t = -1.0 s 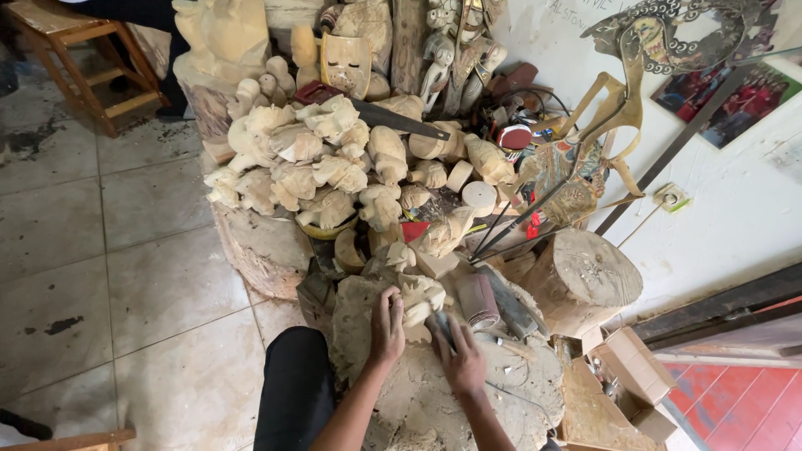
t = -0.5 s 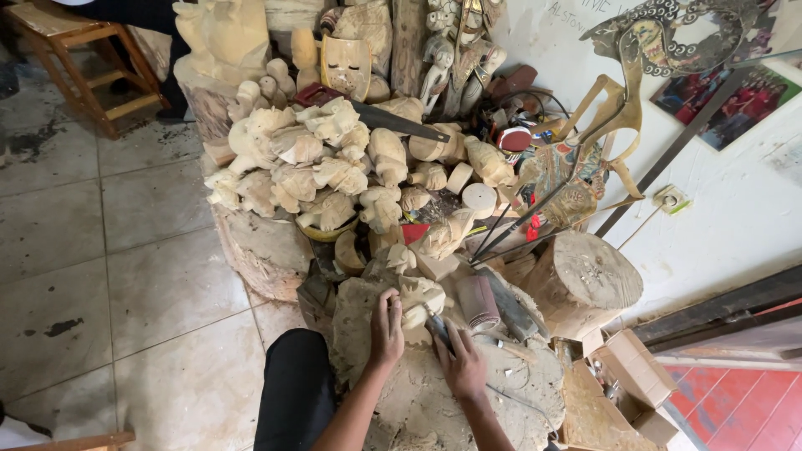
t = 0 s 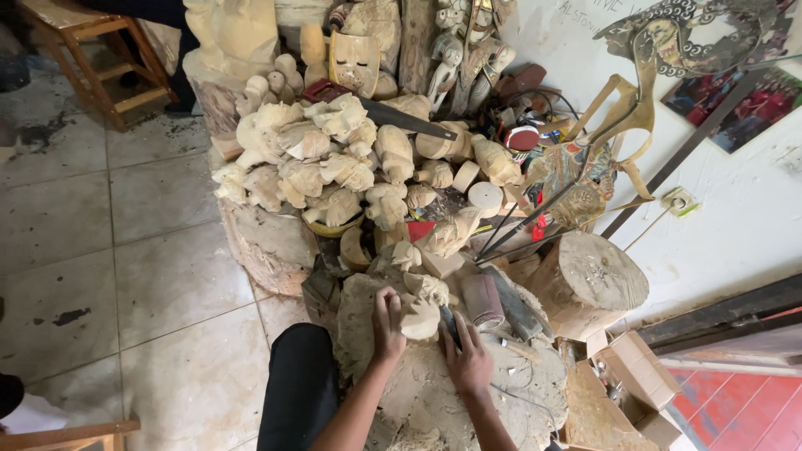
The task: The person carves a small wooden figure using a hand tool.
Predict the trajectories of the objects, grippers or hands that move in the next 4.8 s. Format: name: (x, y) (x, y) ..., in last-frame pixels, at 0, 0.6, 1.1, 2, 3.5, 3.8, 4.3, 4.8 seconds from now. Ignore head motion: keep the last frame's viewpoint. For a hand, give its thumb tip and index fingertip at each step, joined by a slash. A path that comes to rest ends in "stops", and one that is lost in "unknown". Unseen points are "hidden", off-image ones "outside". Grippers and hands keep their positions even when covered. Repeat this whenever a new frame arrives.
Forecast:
small pale carved wooden figure: (422, 309) (417, 334) (423, 306) (426, 298) (426, 296) (425, 294) (430, 295) (433, 296)
left hand: (395, 300)/(400, 294) (428, 339)/(420, 321) (425, 314)/(412, 292) (412, 304)/(403, 296) (418, 309)/(414, 285) (413, 309)/(410, 285) (418, 310)/(415, 285) (425, 312)/(421, 299)

